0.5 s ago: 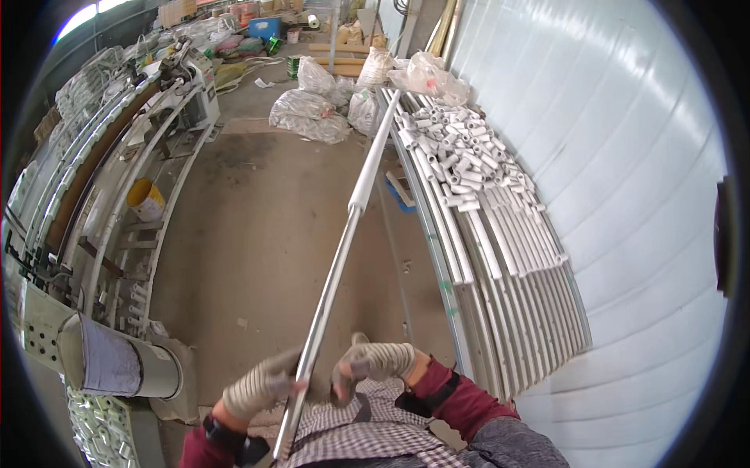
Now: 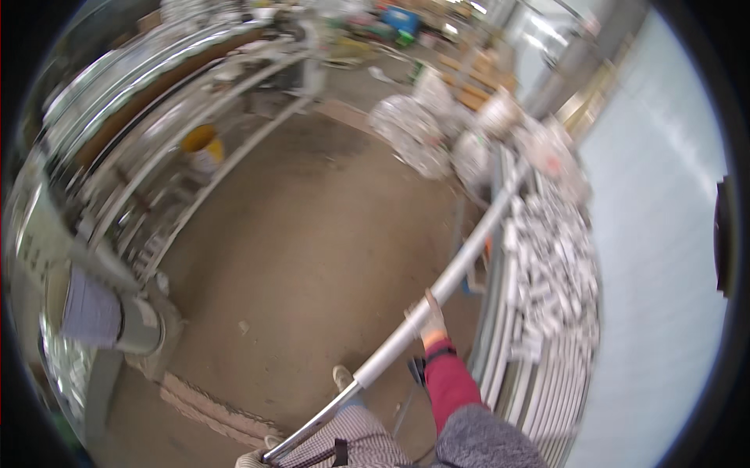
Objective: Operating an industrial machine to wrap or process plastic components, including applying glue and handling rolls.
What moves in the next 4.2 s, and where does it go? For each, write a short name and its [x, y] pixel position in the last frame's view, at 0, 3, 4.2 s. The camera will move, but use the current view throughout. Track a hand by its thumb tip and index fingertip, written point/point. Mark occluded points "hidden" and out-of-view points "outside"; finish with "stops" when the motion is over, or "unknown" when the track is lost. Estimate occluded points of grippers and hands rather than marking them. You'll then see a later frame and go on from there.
long metal rod: [349, 392] hidden [18, 244]

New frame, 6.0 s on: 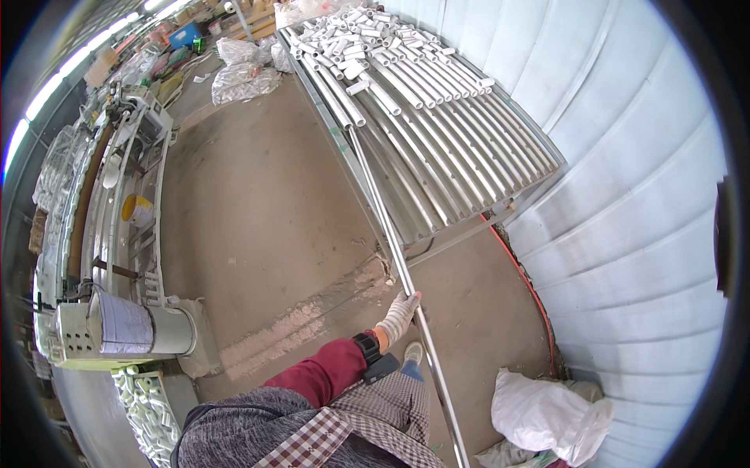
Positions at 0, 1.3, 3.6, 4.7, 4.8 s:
long metal rod: [410, 292] [398, 212] hidden hidden hidden
short white paper core: hidden hidden [132, 336] [49, 269] [49, 255]
short beige cardboard core: [57, 344] [57, 344] [57, 344] [43, 293] [44, 286]
left hand: [420, 294]/[415, 297] [429, 274]/[435, 276] [66, 346]/[67, 351] [48, 296]/[43, 297] [48, 288]/[44, 288]
right hand: outside [472, 388]/[473, 391] [132, 342]/[137, 345] [45, 268]/[48, 271] [46, 255]/[49, 259]

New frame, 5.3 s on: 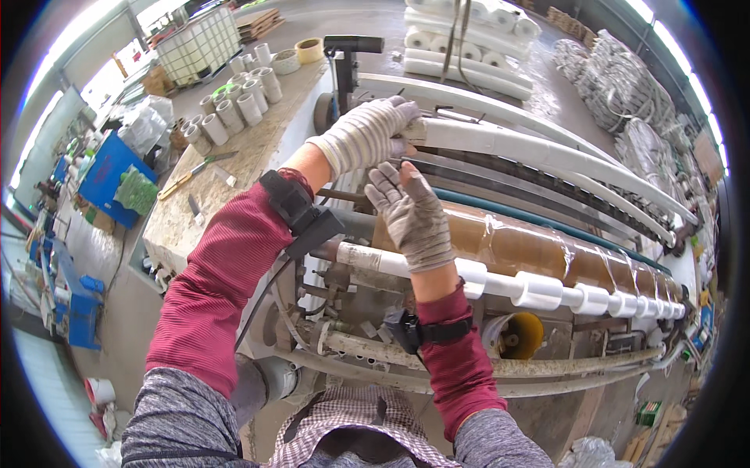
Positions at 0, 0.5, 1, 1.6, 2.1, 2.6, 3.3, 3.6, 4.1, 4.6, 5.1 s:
long white tube of paper cores: [568, 159] [561, 196] [568, 171] [583, 119] [563, 98] [539, 125] stops
short white paper core: [457, 136] [483, 140] [497, 132] [477, 89] [465, 72] hidden hidden hidden hidden hidden hidden
short beige cardboard core: [408, 131] [439, 127] [462, 124] [424, 76] [418, 60] hidden hidden hidden hidden hidden hidden
steel winding shaft: [551, 153] [565, 181] [572, 159] [568, 122] [554, 102] [540, 106] stops
left hand: [409, 147]/[418, 113] [161, 273]/[164, 275] [187, 316]/[187, 316] [166, 298]/[166, 301] [166, 303]/[166, 305] [167, 290]/[166, 286] [249, 267]/[247, 277] [571, 343]/[578, 336] [488, 238]/[483, 228] [633, 228]/[625, 223] [707, 299]/[704, 293]
right hand: [415, 164]/[400, 159] [449, 121]/[446, 118] [490, 115]/[478, 119] [439, 70]/[437, 78] [444, 54]/[444, 62] [434, 46]/[415, 40] unknown

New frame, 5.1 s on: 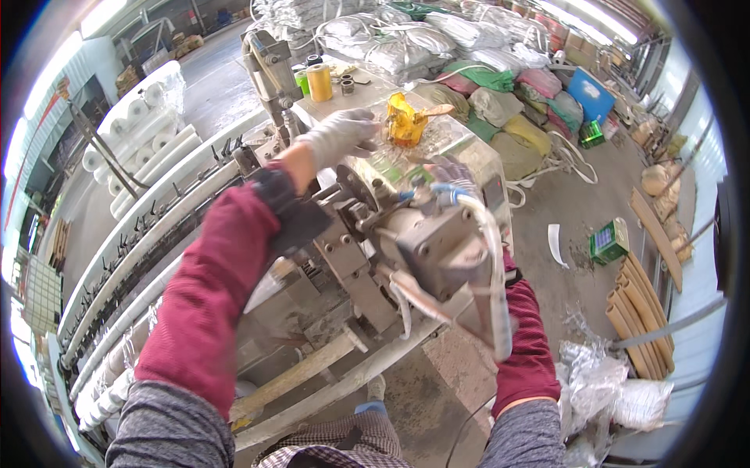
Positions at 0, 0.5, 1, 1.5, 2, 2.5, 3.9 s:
yellow glue cup: [404, 123] [351, 121] [199, 353] [183, 414] [161, 326] [131, 297] [80, 413]
wooden-handled glue brush: [431, 112] [377, 106] [217, 364] [172, 423] [153, 344] [209, 240] [93, 349]
left hand: [383, 126]/[380, 121] [344, 116]/[351, 130] [198, 377]/[212, 376] [189, 434]/[193, 425] [163, 352]/[171, 345] [130, 320]/[140, 323] [84, 426]/[90, 429]
right hand: [434, 200]/[437, 170] [400, 199]/[399, 178] [343, 392]/[344, 364] [169, 422]/[162, 417] [143, 345]/[142, 339] [206, 239]/[207, 237] [86, 352]/[87, 348]

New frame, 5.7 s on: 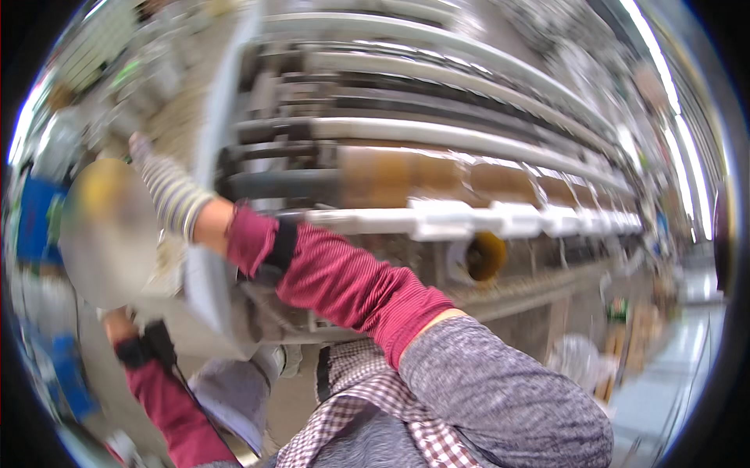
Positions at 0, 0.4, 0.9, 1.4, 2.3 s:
yellow glue cup: [103, 193] [148, 168] stops
clear plastic film strip: hidden [541, 190] [541, 190] [467, 181] [471, 125]
left hand: [86, 225]/[84, 219] [439, 187]/[469, 176] [453, 144]/[451, 137] [477, 172]/[475, 180] [464, 122]/[457, 122]
right hand: [124, 205]/[143, 141] [471, 280]/[461, 266] [541, 264]/[535, 256] [539, 244]/[532, 230] [492, 135]/[489, 130]

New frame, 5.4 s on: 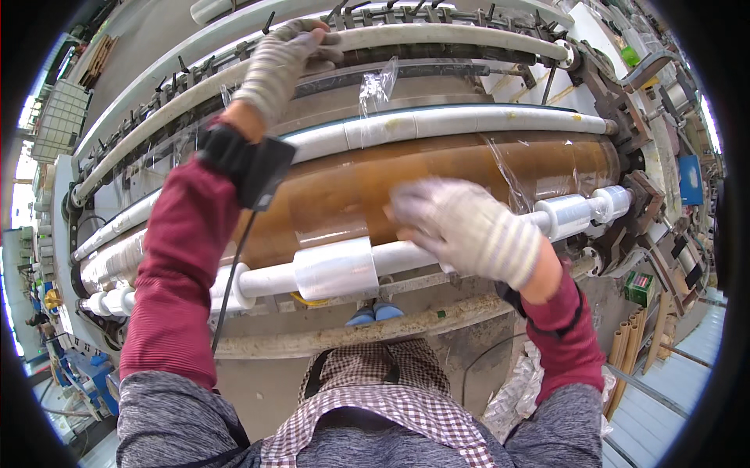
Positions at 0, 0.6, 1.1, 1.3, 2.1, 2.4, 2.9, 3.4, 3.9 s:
clear plastic film strip: [377, 89] [430, 80] [461, 77] [535, 94] hidden hidden hidden hidden hidden
left hand: [331, 43]/[334, 38] [264, 125]/[264, 114] [423, 27]/[413, 21] [565, 177]/[578, 173] [516, 118]/[488, 123] [513, 94]/[486, 90] [251, 440]/[238, 426] [143, 414]/[145, 415] [100, 372]/[100, 371]
right hand: [406, 234]/[402, 207] [338, 142]/[342, 104] [620, 252]/[614, 229] [626, 254]/[620, 235] [537, 127]/[537, 121] [538, 121]/[531, 98] [444, 71]/[435, 54] [95, 320]/[99, 316] [70, 304]/[68, 293]

